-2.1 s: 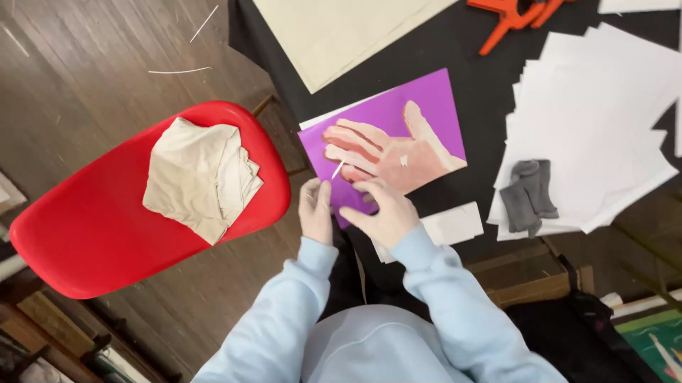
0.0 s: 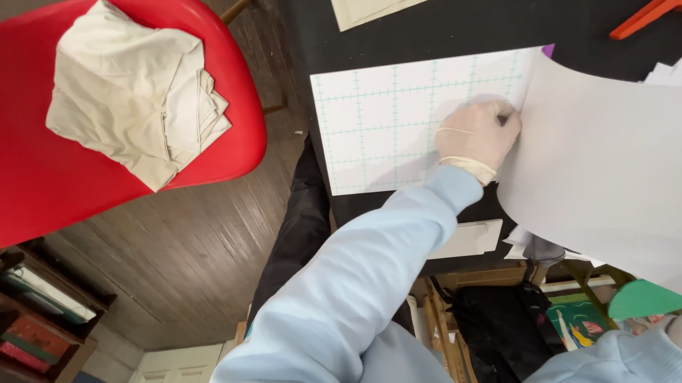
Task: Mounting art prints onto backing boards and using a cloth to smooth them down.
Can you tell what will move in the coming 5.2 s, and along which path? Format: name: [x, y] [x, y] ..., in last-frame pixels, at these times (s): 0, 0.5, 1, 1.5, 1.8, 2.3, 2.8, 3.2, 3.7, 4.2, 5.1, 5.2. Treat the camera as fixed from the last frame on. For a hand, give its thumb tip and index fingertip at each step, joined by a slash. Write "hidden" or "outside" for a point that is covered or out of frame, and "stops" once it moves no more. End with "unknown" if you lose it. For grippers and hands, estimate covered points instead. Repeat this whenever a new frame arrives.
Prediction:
purple art print of a hand: hidden hidden [614, 163] [611, 154] [614, 157] [618, 163] [617, 163] [609, 157] [589, 150] [588, 155] [580, 153] [581, 153]
white release paper with grid backing: [421, 119] [408, 123] [398, 122] [387, 115] [387, 115] [390, 118] [405, 125] [408, 127] [392, 129] [366, 133] [350, 143] [348, 144]
left hand: [517, 114]/[514, 116] [510, 129]/[505, 128] [486, 129]/[477, 133] [465, 125]/[450, 114] [476, 132]/[461, 119] [465, 130]/[444, 138] [406, 142]/[408, 126] [402, 133]/[394, 111] [374, 136]/[352, 144] [328, 140]/[315, 150] [307, 155]/[301, 103] [321, 137]/[300, 112]

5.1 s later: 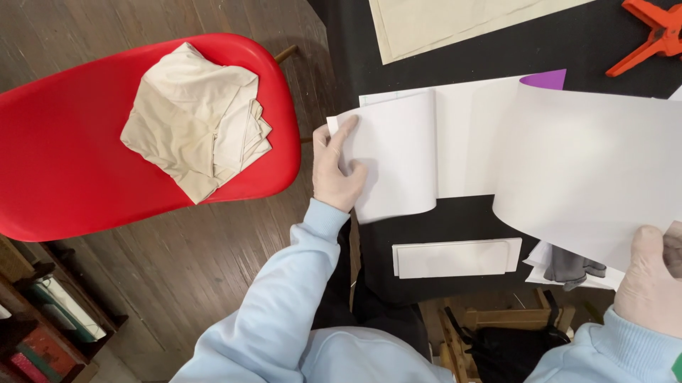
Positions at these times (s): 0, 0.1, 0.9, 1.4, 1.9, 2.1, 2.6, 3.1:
white release paper with grid backing: [392, 154] [389, 157] [389, 151] [386, 157] [381, 164] [379, 170] [373, 162] [382, 162]
left hand: [355, 164]/[356, 120] [367, 150]/[351, 129] [351, 143]/[375, 121] [366, 143]/[352, 124] [360, 150]/[346, 143] [358, 155]/[346, 146] [338, 166]/[373, 106] [365, 163]/[366, 135]
right hand: [649, 235]/[652, 226] [649, 235]/[652, 226] [643, 237]/[642, 230] [645, 243]/[628, 252] [643, 243]/[623, 243] [643, 240]/[626, 234] [637, 244]/[625, 248] [642, 234]/[629, 245]

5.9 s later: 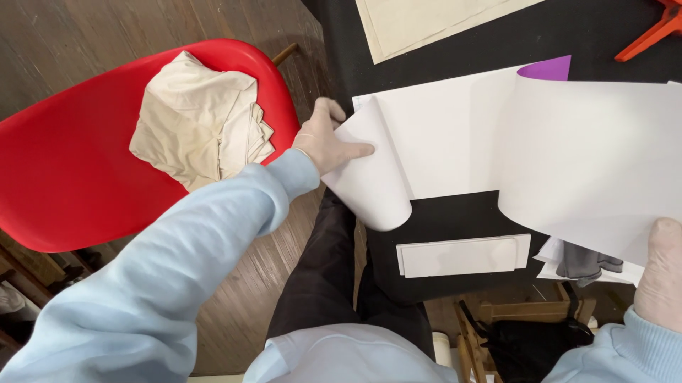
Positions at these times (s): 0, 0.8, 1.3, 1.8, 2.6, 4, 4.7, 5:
purple art print of a hand: hidden [590, 160] [587, 158] [587, 159] [588, 156] [586, 169] [588, 138] [506, 98]
white release paper with grid backing: [371, 170] [354, 179] [366, 161] [354, 175] [356, 185] [329, 266] outside [590, 195]
left hand: [372, 150]/[340, 119] [360, 159]/[346, 139] [349, 159]/[342, 138] [348, 166]/[349, 136] [347, 193]/[343, 165] [302, 297]/[306, 274] outside [662, 140]/[651, 93]

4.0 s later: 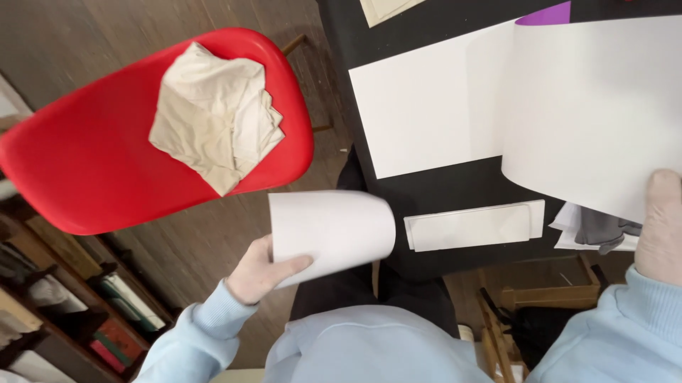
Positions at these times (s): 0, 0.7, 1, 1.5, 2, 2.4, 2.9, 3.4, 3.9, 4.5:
purple art print of a hand: [591, 112] [586, 68] [498, 39] [520, 194] [503, 117] [550, 34] [522, 19] [512, 22] [500, 15] [494, 14]
white release paper with grid backing: [332, 232] outside [593, 131] [535, 99] [547, 95] [611, 93] [558, 87] [498, 111] [486, 102] [471, 98]
dark gray cloth: [604, 230] [604, 230] [604, 230] [604, 230] [604, 230] [604, 230] [604, 230] [604, 230] [627, 177] [571, 99]
left hand: [306, 261]/[311, 241] outside [664, 56]/[654, 15] [502, 60]/outside [498, 58]/outside outside/[445, 0] [456, 148]/[442, 155] [424, 139]/[427, 148] [410, 135]/[416, 137] [402, 138]/[408, 158]
right hand: [654, 177]/[653, 156] [523, 184]/[546, 170] [502, 183]/[533, 168] [513, 188]/[532, 179] [522, 185]/[548, 183] [517, 189]/[546, 178] [483, 194]/[505, 183] [553, 213]/[599, 189] [628, 196]/[652, 171] [574, 118]/[591, 86]

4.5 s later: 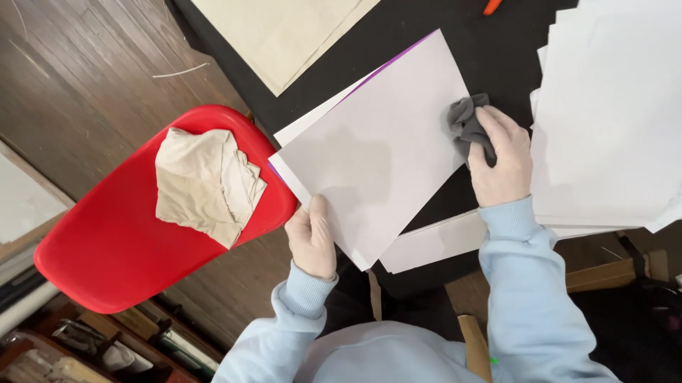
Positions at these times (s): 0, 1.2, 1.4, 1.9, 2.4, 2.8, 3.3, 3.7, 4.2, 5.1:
purple art print of a hand: [368, 80] [440, 51] [435, 42] [434, 47] [434, 55] [437, 59] [416, 44] [451, 92] [453, 90] [421, 86]
white release paper with grid backing: [373, 151] [375, 146] [369, 146] [368, 138] [368, 137] [371, 135] [367, 136] [366, 138] [371, 134] [363, 139]
dark gray cloth: [469, 126] [425, 154] [446, 87] [416, 77] [385, 80] [364, 92] [426, 83] [398, 108] [386, 173] [440, 178]
left hand: [317, 203]/[334, 213] [323, 195]/[335, 188] [320, 195]/[330, 185] [315, 191]/[324, 182] [316, 188]/[323, 182] [316, 182]/[323, 193] [310, 182]/[314, 175] [309, 181]/[316, 177] [310, 180]/[317, 180] [306, 182]/[300, 188]
right hand: [474, 144]/[477, 114] [447, 166]/[430, 143] [459, 114]/[448, 82] [430, 101]/[411, 72] [404, 102]/[380, 73] [382, 114]/[362, 82] [439, 101]/[428, 71] [413, 134]/[391, 104] [398, 177]/[377, 148] [446, 179]/[443, 151]

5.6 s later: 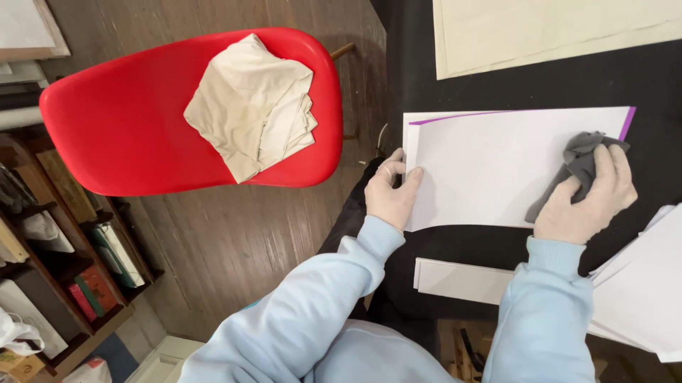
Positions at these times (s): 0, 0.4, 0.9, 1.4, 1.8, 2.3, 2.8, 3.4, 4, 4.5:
purple art print of a hand: [628, 122] [639, 118] [623, 158] [628, 160] [631, 162] [629, 166] [635, 138] [612, 154] [614, 156] [612, 168]
dark gray cloth: [584, 165] [583, 146] [516, 128] [444, 133] [549, 161] [450, 211] [576, 156] [480, 131] [428, 130] [453, 191]
left hand: [419, 170]/[410, 176] [422, 169]/[416, 175] [422, 169]/[417, 175] [421, 167]/[417, 170] [421, 164]/[418, 171] [420, 167]/[417, 171] [422, 165]/[419, 167] [420, 163]/[414, 163] [416, 160]/[408, 162] [451, 156]/[462, 141]
right hand: [578, 182]/[591, 153] [575, 172]/[595, 134] [514, 158]/[521, 117] [461, 163]/[452, 130] [548, 191]/[547, 160] [443, 216]/[431, 205] [563, 183]/[567, 149] [483, 159]/[480, 121] [434, 149]/[420, 119] [402, 193]/[401, 174]

